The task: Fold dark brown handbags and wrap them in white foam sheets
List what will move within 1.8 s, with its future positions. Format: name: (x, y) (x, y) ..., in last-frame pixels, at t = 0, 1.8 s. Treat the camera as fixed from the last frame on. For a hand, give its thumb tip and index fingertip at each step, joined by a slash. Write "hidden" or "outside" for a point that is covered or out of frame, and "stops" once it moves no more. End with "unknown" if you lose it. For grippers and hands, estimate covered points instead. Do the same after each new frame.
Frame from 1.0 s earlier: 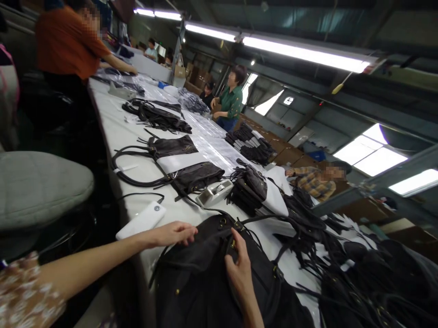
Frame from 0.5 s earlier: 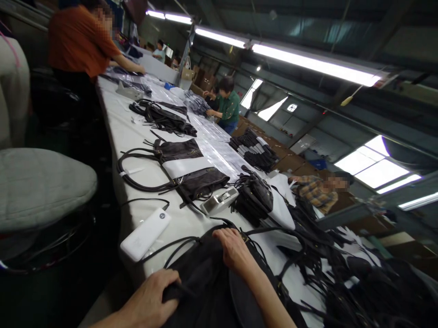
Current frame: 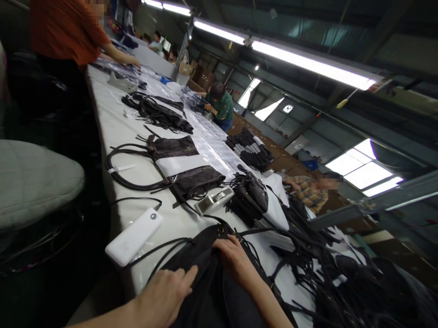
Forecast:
dark brown handbag with gold hardware: (216, 282) outside
left hand: (189, 287)/(200, 267) outside
right hand: (222, 252)/(210, 248) outside

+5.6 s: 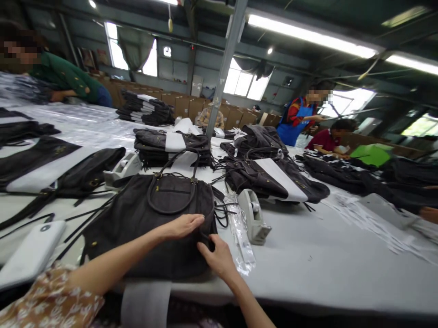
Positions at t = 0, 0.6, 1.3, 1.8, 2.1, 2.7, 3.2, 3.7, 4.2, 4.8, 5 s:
dark brown handbag with gold hardware: (152, 223) (154, 227) (160, 219) (157, 216) (161, 216) (162, 211) (163, 215) (164, 214) stops
left hand: (190, 213)/(189, 210) (103, 232)/(98, 231) (106, 212)/(97, 224) (110, 215)/(104, 220) (107, 213)/(103, 220) (144, 252)/(157, 233) (142, 247)/(150, 225) (137, 238)/(139, 211) (138, 219)/(132, 215) (151, 234)/(157, 208) (157, 239)/(162, 209)
right hand: (201, 242)/(205, 244) (197, 224)/(201, 224) (216, 211)/(219, 217) (190, 225)/(191, 209) (154, 248)/(147, 233) (169, 243)/(164, 227) (193, 228)/(192, 211) (190, 233)/(194, 212) (202, 211)/(206, 208) (174, 248)/(169, 231) (174, 248)/(172, 228)

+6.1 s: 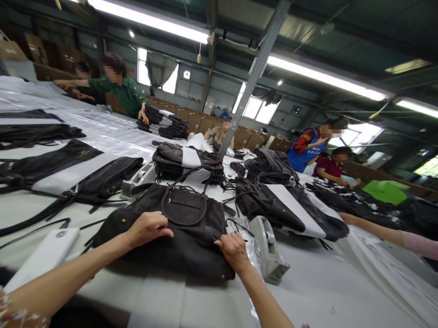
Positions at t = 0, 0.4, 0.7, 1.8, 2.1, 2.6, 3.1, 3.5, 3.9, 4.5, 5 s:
left hand: (172, 233)/(160, 229) (166, 245)/(163, 239) (166, 240)/(163, 230) (122, 238)/(119, 240) (111, 236)/(114, 232) (116, 242)/(139, 227) (117, 242)/(120, 249) (132, 250)/(142, 233) (131, 243)/(134, 247) (113, 247)/(127, 238) (101, 257)/(121, 231)
right hand: (217, 237)/(224, 242) (218, 233)/(223, 228) (198, 256)/(204, 237) (223, 257)/(224, 255) (224, 254)/(218, 252) (222, 260)/(217, 247) (216, 259)/(220, 261) (192, 267)/(201, 246) (205, 261)/(207, 259) (209, 279)/(211, 259) (207, 275)/(209, 256)

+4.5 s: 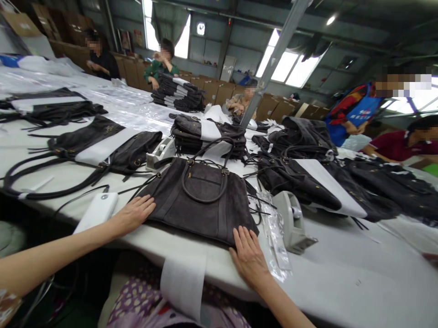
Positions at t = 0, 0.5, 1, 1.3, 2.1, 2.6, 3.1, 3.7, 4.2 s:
left hand: (147, 212)/(157, 205) (139, 219)/(152, 199) (127, 210)/(151, 205) (126, 224)/(151, 215) (127, 224)/(150, 212) (208, 195)/(204, 190) (228, 207)/(226, 210) (229, 250)/(246, 230) (228, 257)/(248, 246)
right hand: (233, 246)/(235, 229) (231, 242)/(232, 226) (243, 240)/(229, 225) (240, 250)/(226, 235) (202, 241)/(199, 223) (205, 240)/(197, 225) (206, 241)/(201, 224) (276, 242)/(275, 239) (262, 231)/(259, 231)

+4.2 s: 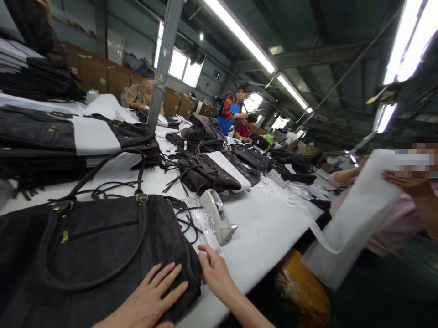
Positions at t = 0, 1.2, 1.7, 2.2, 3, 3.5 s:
dark brown handbag with gold hardware: (96, 264) (114, 242) (112, 241) (110, 243) (104, 258) (95, 270)
left hand: (169, 321)/(189, 284) (179, 265)/(186, 264) (181, 270)/(187, 268) (179, 273)/(184, 268) (187, 265)/(188, 256) (185, 271)/(191, 258)
right hand: (198, 252)/(195, 248) (177, 256)/(169, 254) (164, 225)/(165, 212) (166, 235)/(162, 222) (194, 286)/(191, 282) (194, 275)/(189, 266)

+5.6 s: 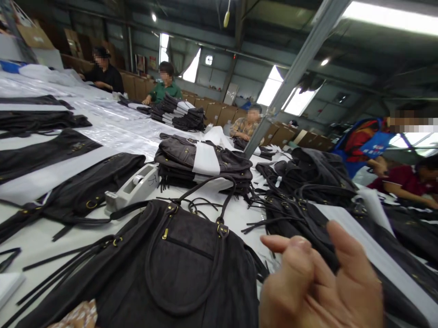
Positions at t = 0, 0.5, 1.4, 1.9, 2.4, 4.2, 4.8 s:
dark brown handbag with gold hardware: (174, 278) (171, 255) (173, 257) (177, 238) (177, 236) (177, 245) (173, 240)
right hand: (290, 241)/(324, 227) (268, 216)/(282, 209) (240, 197)/(243, 193) (221, 196)/(221, 194) (212, 194)/(214, 196) (193, 203)/(194, 198) (189, 211)/(186, 206)

